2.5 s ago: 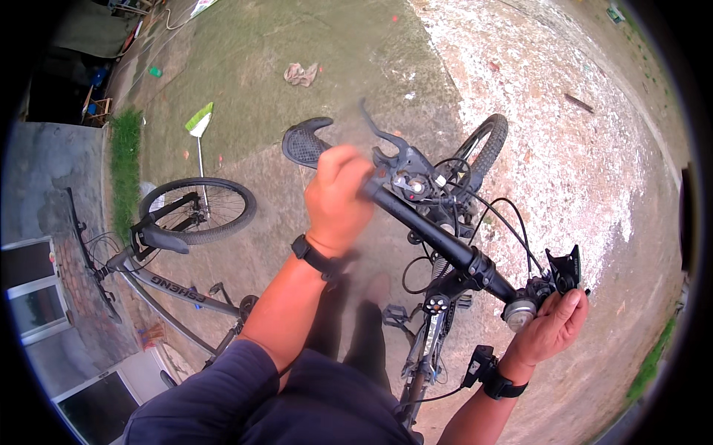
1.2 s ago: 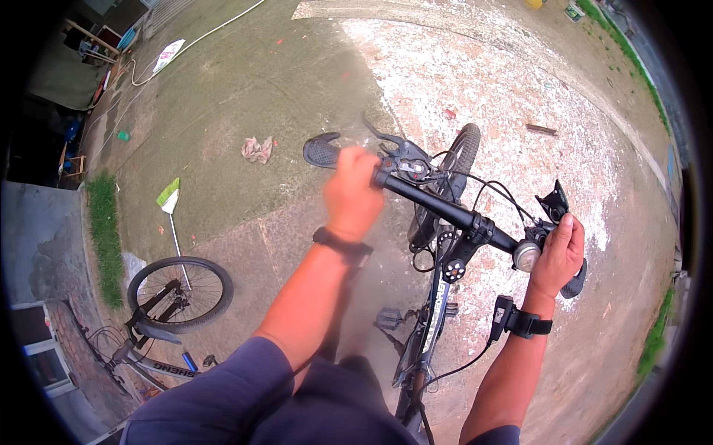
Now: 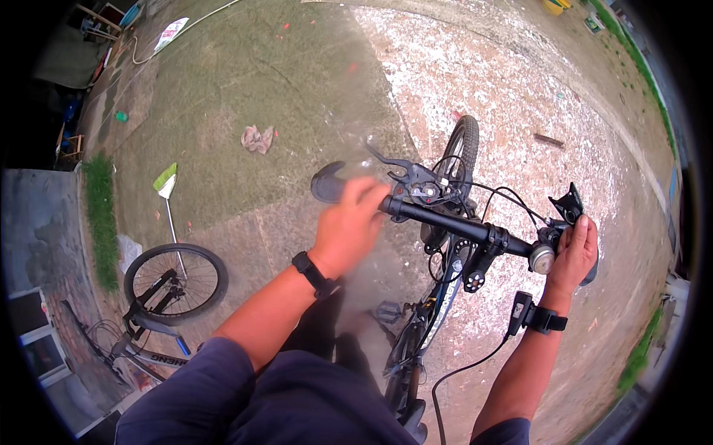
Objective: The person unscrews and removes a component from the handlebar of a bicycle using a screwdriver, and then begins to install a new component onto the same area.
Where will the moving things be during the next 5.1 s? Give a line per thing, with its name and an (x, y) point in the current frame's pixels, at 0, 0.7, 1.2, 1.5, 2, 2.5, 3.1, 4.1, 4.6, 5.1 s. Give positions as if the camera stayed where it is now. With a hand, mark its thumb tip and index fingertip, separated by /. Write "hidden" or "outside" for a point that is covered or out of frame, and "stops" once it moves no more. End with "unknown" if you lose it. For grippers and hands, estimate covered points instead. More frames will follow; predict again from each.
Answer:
black and blue mountain bike: (455, 267) (458, 276) (465, 289) (473, 292) (456, 339) (442, 349) (443, 348) (438, 297) (436, 295) (433, 270)
black plastic shifter cover: (568, 204) (571, 218) (583, 228) (599, 256) (462, 419) (460, 420) (458, 418) (422, 402) (427, 391) (364, 291)
green and yellow screwdriver: hidden hidden hidden hidden (345, 281) (341, 261) (338, 267) (321, 263) (325, 268) (297, 337)
left hand: (376, 219)/(385, 190) (383, 234)/(391, 207) (392, 253)/(409, 220) (400, 265)/(422, 229) (391, 235)/(415, 202) (392, 222)/(414, 182) (387, 228)/(409, 188) (344, 218)/(342, 184) (339, 220)/(337, 191) (345, 295)/(354, 278)
right hand: (584, 217)/(572, 219) (588, 232)/(576, 232) (598, 240)/(588, 238) (609, 269)/(599, 279) (467, 430)/(455, 432) (461, 431)/(456, 426) (459, 429)/(455, 424) (426, 412)/(417, 410) (439, 401)/(428, 401) (377, 299)/(376, 299)

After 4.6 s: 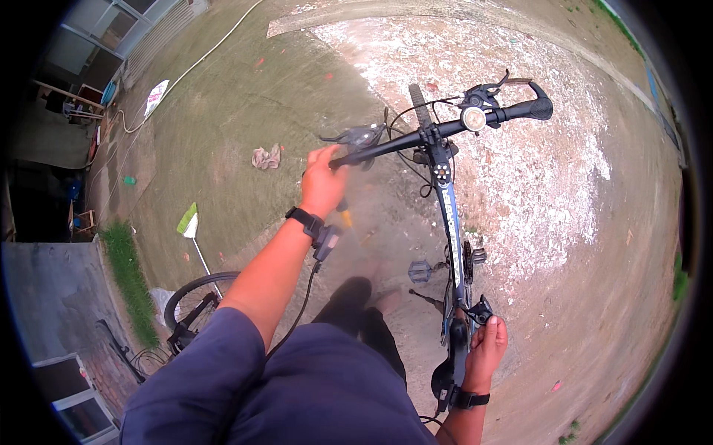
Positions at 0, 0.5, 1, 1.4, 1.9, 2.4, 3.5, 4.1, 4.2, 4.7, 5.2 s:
black and blue mountain bike: (448, 206) (433, 178) stops
black plastic shifter cover: (479, 311) (378, 208) (358, 184) (368, 178) (367, 182) (363, 180) (370, 161) stops
green and yellow screwdriver: (345, 216) (331, 268) (337, 246) (341, 231) (332, 230) hidden hidden hidden hidden hidden hidden
left hand: (345, 169)/(336, 148) (363, 214)/(368, 201) (346, 189)/(350, 188) (354, 175)/(357, 173) (355, 190)/(352, 174) (358, 200)/(353, 169) (366, 182)/(362, 153) (368, 182)/(363, 155) (368, 181)/(362, 155) (371, 180)/(362, 154) (346, 176)/(340, 156)
right hand: (495, 318)/(484, 322) (392, 209)/(392, 215) (382, 195)/(378, 199) (381, 188)/(378, 192) (376, 194)/(377, 198) (372, 193)/(369, 195) (387, 195)/(384, 198) (384, 196)/(380, 197) (384, 197)/(381, 198) (383, 196)/(380, 197) (410, 174)/(389, 170)

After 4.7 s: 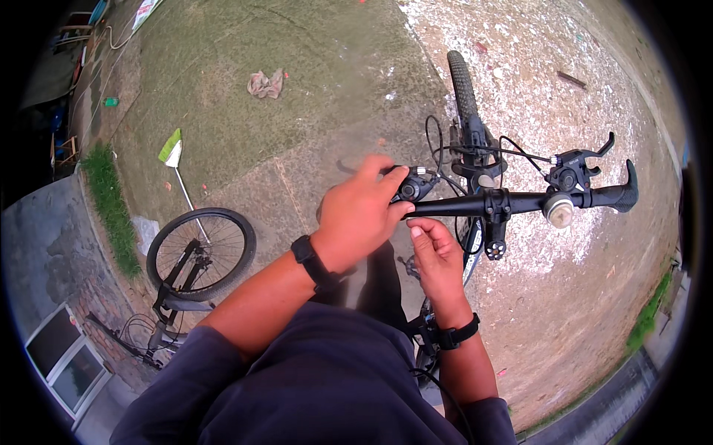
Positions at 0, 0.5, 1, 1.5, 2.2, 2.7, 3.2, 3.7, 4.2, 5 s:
green and yellow screwdriver: hidden hidden (292, 255) (264, 228) (297, 230) (300, 234) (297, 239) (295, 239) (302, 236) (303, 237)
small dark screw: hidden (431, 241) (430, 249) (429, 250) (405, 238) (405, 247) (407, 255) (409, 252) (412, 245) (414, 233)
left hand: (404, 210)/(403, 174) (375, 207)/(373, 177) (276, 181)/(275, 174) (223, 204)/(227, 208) (247, 217)/(245, 207) (246, 217)/(244, 204) (241, 222)/(239, 205) (238, 222)/(237, 206) (249, 219)/(253, 212) (257, 243)/(250, 223)
right hand: (413, 230)/(408, 226) (458, 230)/(434, 215) (434, 249)/(431, 230) (443, 245)/(427, 243) (423, 250)/(415, 239) (417, 255)/(412, 241) (414, 258)/(418, 245) (412, 257)/(416, 246) (416, 253)/(419, 243) (415, 242)/(415, 225)

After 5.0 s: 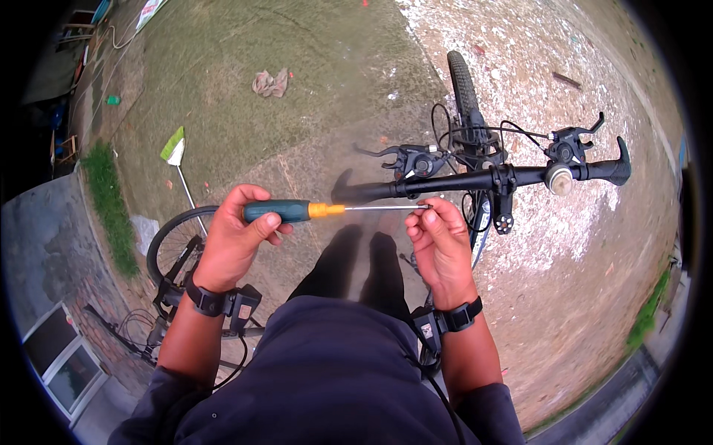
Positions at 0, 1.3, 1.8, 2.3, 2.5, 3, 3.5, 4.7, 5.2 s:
green and yellow screwdriver: (321, 210) (341, 153) (380, 132) (410, 137) (415, 145) (420, 143) (426, 146) (411, 137) (416, 144)
small dark screw: (428, 207) (430, 157) (445, 160) hidden hidden hidden hidden hidden hidden
left hand: (275, 214)/(267, 198) (304, 156)/(288, 137) (336, 142)/(345, 104) (362, 138)/(401, 116) (370, 144)/(407, 125) (393, 153)/(437, 118) (417, 157)/(438, 110) (404, 159)/(408, 106) (400, 151)/(422, 111)

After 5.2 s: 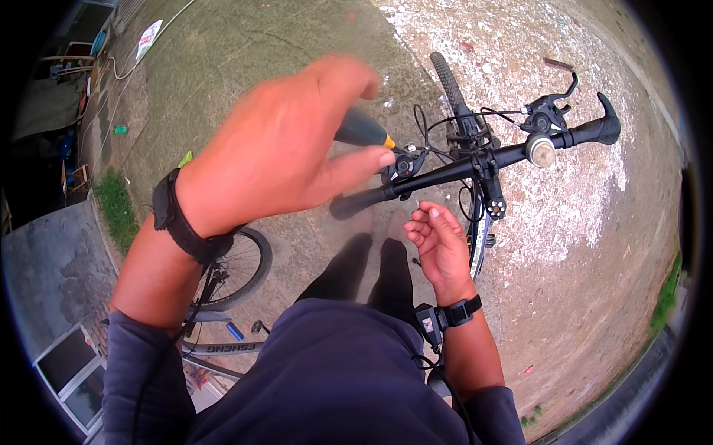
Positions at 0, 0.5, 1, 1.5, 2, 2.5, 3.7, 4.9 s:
green and yellow screwdriver: (369, 131) (374, 143) (364, 127) (362, 129) (370, 136) (362, 124) (352, 124) hidden
left hand: (358, 141)/(367, 100) (342, 151)/(375, 116) (341, 144)/(359, 98) (349, 143)/(366, 102) (352, 151)/(374, 103) (341, 138)/(352, 87) (346, 113)/(310, 87) (402, 153)/(402, 153)

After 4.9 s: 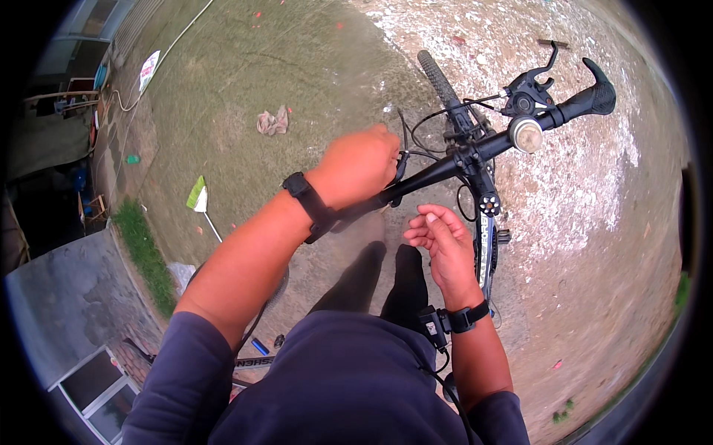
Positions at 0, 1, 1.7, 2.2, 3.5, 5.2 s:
green and yellow screwdriver: hidden hidden hidden (368, 134) (314, 168) (325, 175)
left hand: (386, 159)/(387, 158) (387, 165)/(385, 161) (391, 167)/(387, 159) (375, 147)/(373, 140) (276, 166)/(262, 150) (311, 200)/(300, 148)

